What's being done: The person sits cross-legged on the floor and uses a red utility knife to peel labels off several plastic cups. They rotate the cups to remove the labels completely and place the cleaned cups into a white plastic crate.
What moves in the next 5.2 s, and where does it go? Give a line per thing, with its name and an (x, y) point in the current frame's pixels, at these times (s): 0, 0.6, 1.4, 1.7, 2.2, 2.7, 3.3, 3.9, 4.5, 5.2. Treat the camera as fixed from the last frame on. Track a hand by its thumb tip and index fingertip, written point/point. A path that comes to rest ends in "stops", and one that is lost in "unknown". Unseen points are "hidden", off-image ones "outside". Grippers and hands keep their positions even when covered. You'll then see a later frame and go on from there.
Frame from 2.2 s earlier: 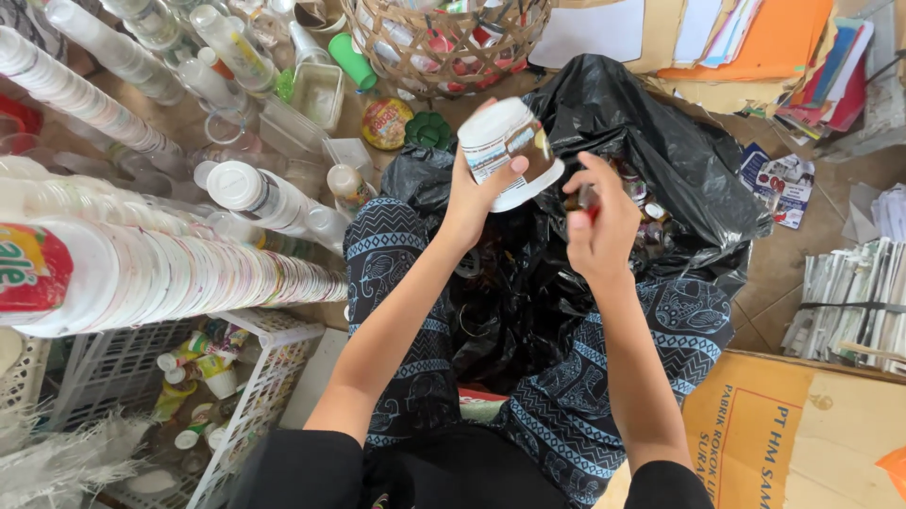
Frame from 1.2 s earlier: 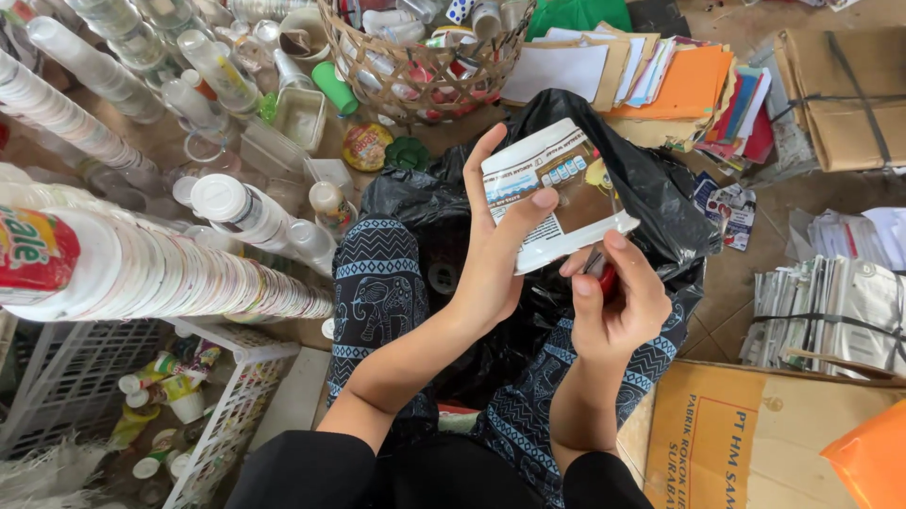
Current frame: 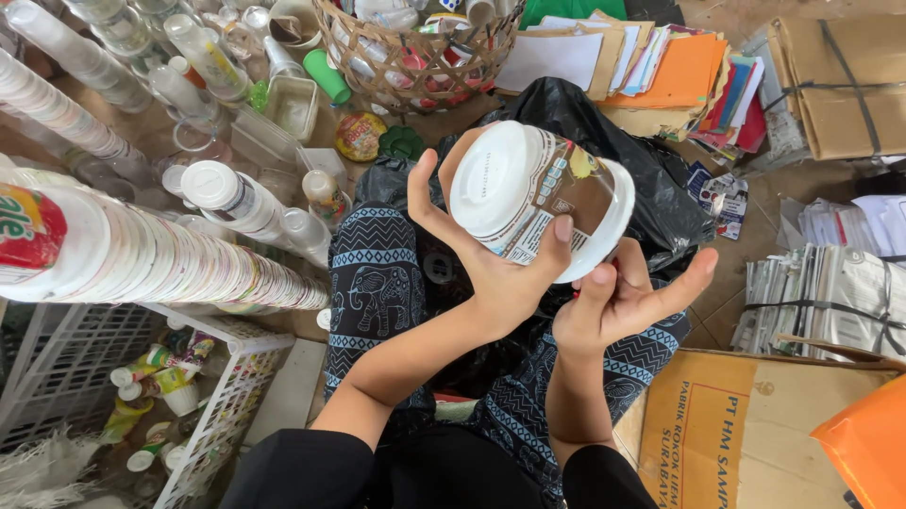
white plastic cup with brown label: (542, 201) (527, 213) (516, 223) (517, 214) (524, 197) (473, 132) (466, 140) (509, 234) (529, 277) (535, 278)
red utility knife: hidden (628, 286) (609, 281) (608, 282) (608, 284) hidden hidden (591, 295) (617, 297) (606, 303)
left hand: (562, 219)/(429, 161) (557, 231)/(413, 187) (556, 245)/(402, 219) (541, 224)/(404, 199) (548, 225)/(409, 128) (493, 147)/(367, 66) (482, 153)/(359, 91) (538, 261)/(387, 218) (410, 324)/(501, 223) (435, 336)/(506, 244)
right hand: (610, 268)/(704, 254) (665, 282)/(733, 234) (589, 282)/(609, 261) (589, 280)/(604, 260) (625, 284)/(642, 249) (522, 216)/(518, 204) (558, 207)/(560, 154) (600, 312)/(661, 219) (607, 301)/(642, 280) (623, 286)/(638, 265)

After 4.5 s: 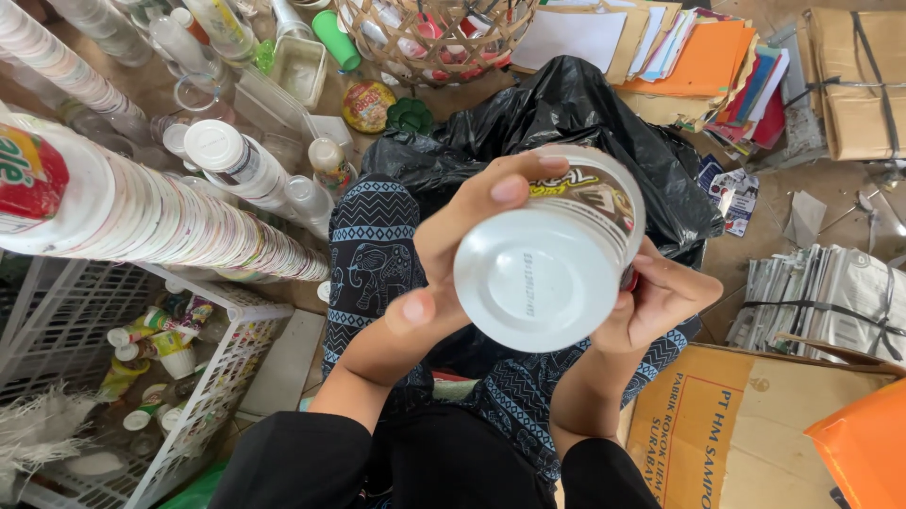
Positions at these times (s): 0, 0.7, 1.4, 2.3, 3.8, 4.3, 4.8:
white plastic cup with brown label: (552, 249) (557, 252) (544, 243) (534, 216) (511, 187) (514, 206) (510, 217)
red utility knife: (631, 281) (620, 287) (608, 293) (598, 278) (578, 272) (580, 276) (570, 284)
left hand: (424, 291)/(527, 190) (448, 305)/(529, 214) (466, 281)/(525, 208) (449, 259)/(517, 183) (567, 211)/(395, 170) (580, 255)/(408, 255) (486, 278)/(435, 218)
right hand: (621, 285)/(658, 267) (638, 271)/(655, 251) (625, 288)/(638, 239) (629, 250)/(614, 209) (602, 253)/(605, 193) (613, 257)/(611, 204) (603, 257)/(582, 220)

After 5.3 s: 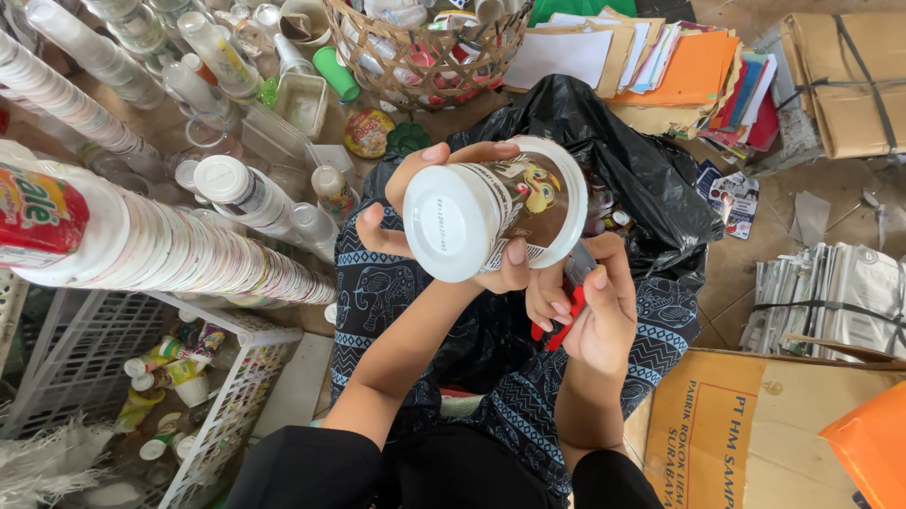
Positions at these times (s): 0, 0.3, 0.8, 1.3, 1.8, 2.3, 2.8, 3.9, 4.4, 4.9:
white plastic cup with brown label: (495, 208) (496, 206) (498, 207) (522, 189) (527, 228) (540, 223) (532, 239) (537, 240) (546, 254) (534, 237)
red utility knife: (569, 301) (571, 299) (573, 300) (576, 279) (603, 278) hidden hidden (611, 276) stops
left hand: (537, 230)/(356, 232) (541, 229)/(358, 222) (539, 228)/(361, 222) (529, 212)/(411, 131) (552, 256)/(508, 211) (587, 274)/(443, 233) (584, 276)/(419, 256) (584, 293)/(435, 254) (582, 320)/(437, 272) (567, 311)/(426, 240)
right hand: (604, 268)/(576, 254) (603, 271)/(572, 247) (604, 271)/(579, 235) (576, 280)/(616, 215) (596, 283)/(614, 297) (602, 258)/(608, 268) (636, 266)/(645, 272) (611, 282)/(627, 286) (625, 279)/(632, 283) (621, 284)/(626, 283)

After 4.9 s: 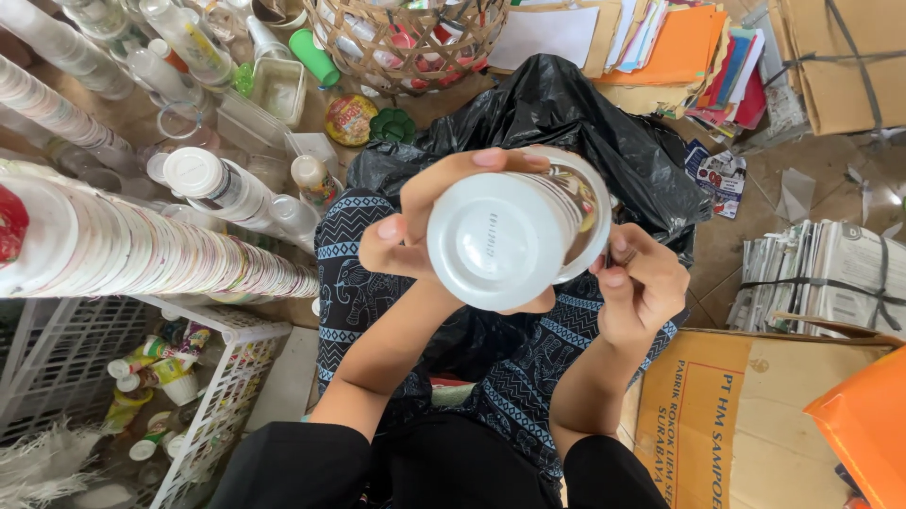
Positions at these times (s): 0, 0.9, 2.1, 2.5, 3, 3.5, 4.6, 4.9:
white plastic cup with brown label: (518, 228) (531, 225) (522, 193) (529, 171) (489, 174) (505, 172) (466, 184) (435, 181)
red utility knife: (597, 263) hidden (598, 256) (599, 254) (584, 254) (587, 263) (554, 227) (540, 220)
left hand: (554, 303)/(403, 234) (563, 282)/(429, 203) (537, 258)/(471, 125) (539, 225)/(453, 107) (552, 231)/(442, 135) (547, 215)/(426, 102) (541, 197)/(426, 136) (505, 177)/(335, 153)
right hand: (610, 271)/(615, 270) (624, 251)/(611, 255) (610, 260)/(602, 253) (616, 267)/(611, 202) (547, 226)/(550, 224) (572, 240)/(572, 233) (525, 202)/(524, 205) (522, 234)/(526, 208)

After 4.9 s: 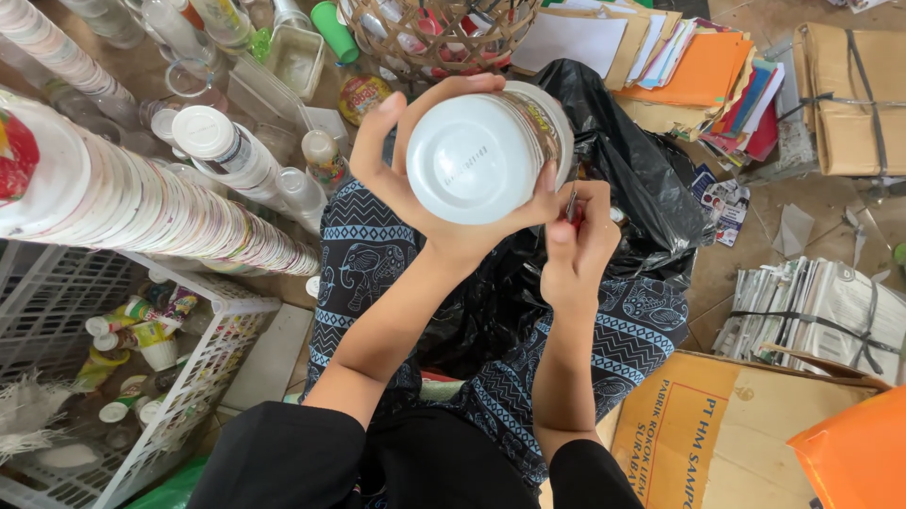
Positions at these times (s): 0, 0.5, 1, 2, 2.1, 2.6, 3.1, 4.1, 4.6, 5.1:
white plastic cup with brown label: (488, 153) (501, 162) (524, 172) (554, 200) (551, 198) (546, 198) (551, 222) (536, 181) (499, 169) (493, 110)
red utility knife: (573, 212) hidden hidden (623, 241) (622, 244) (614, 257) (606, 270) (559, 244) (558, 220) (581, 219)
left hand: (554, 160)/(398, 107) (563, 177)/(406, 106) (587, 202)/(444, 109) (607, 238)/(499, 119) (610, 238)/(494, 119) (594, 238)/(492, 102) (600, 263)/(523, 91) (547, 239)/(557, 64) (519, 225)/(509, 38) (462, 101)/(485, 9)
right hand: (557, 223)/(557, 201) (565, 227)/(562, 211) (592, 230)/(592, 202) (626, 246)/(607, 213) (623, 239)/(608, 211) (620, 246)/(599, 218) (641, 240)/(602, 229) (574, 172)/(558, 167) (556, 178)/(545, 184) (594, 178)/(580, 187)

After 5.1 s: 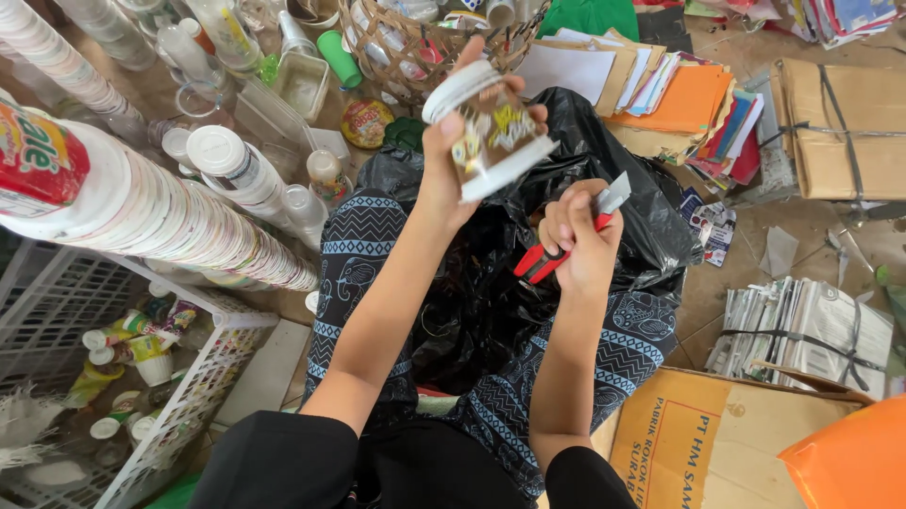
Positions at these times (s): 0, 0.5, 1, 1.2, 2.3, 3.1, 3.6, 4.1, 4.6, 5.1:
white plastic cup with brown label: (488, 130) (543, 163) (557, 143) (535, 142) (518, 138) (536, 173) (539, 174) (505, 144) (524, 161) (535, 196)
red utility knife: (572, 232) (606, 234) (589, 233) (560, 235) (563, 211) (616, 263) (618, 255) (617, 239) (576, 240) (611, 242)
left hand: (460, 122)/(480, 40) (532, 120)/(533, 116) (515, 120)/(542, 108) (489, 109)/(555, 118) (460, 91)/(534, 83) (498, 161)/(571, 127) (526, 182)/(572, 138) (461, 88)/(525, 99) (476, 113)/(550, 114) (497, 185)/(570, 151)
right hand: (584, 193)/(571, 202) (614, 191)/(610, 170) (594, 189)/(583, 191) (563, 192)/(553, 203) (558, 220)/(556, 224) (593, 219)/(602, 218) (591, 220)/(602, 214) (574, 198)/(592, 208) (555, 233)/(565, 221) (593, 226)/(603, 216)

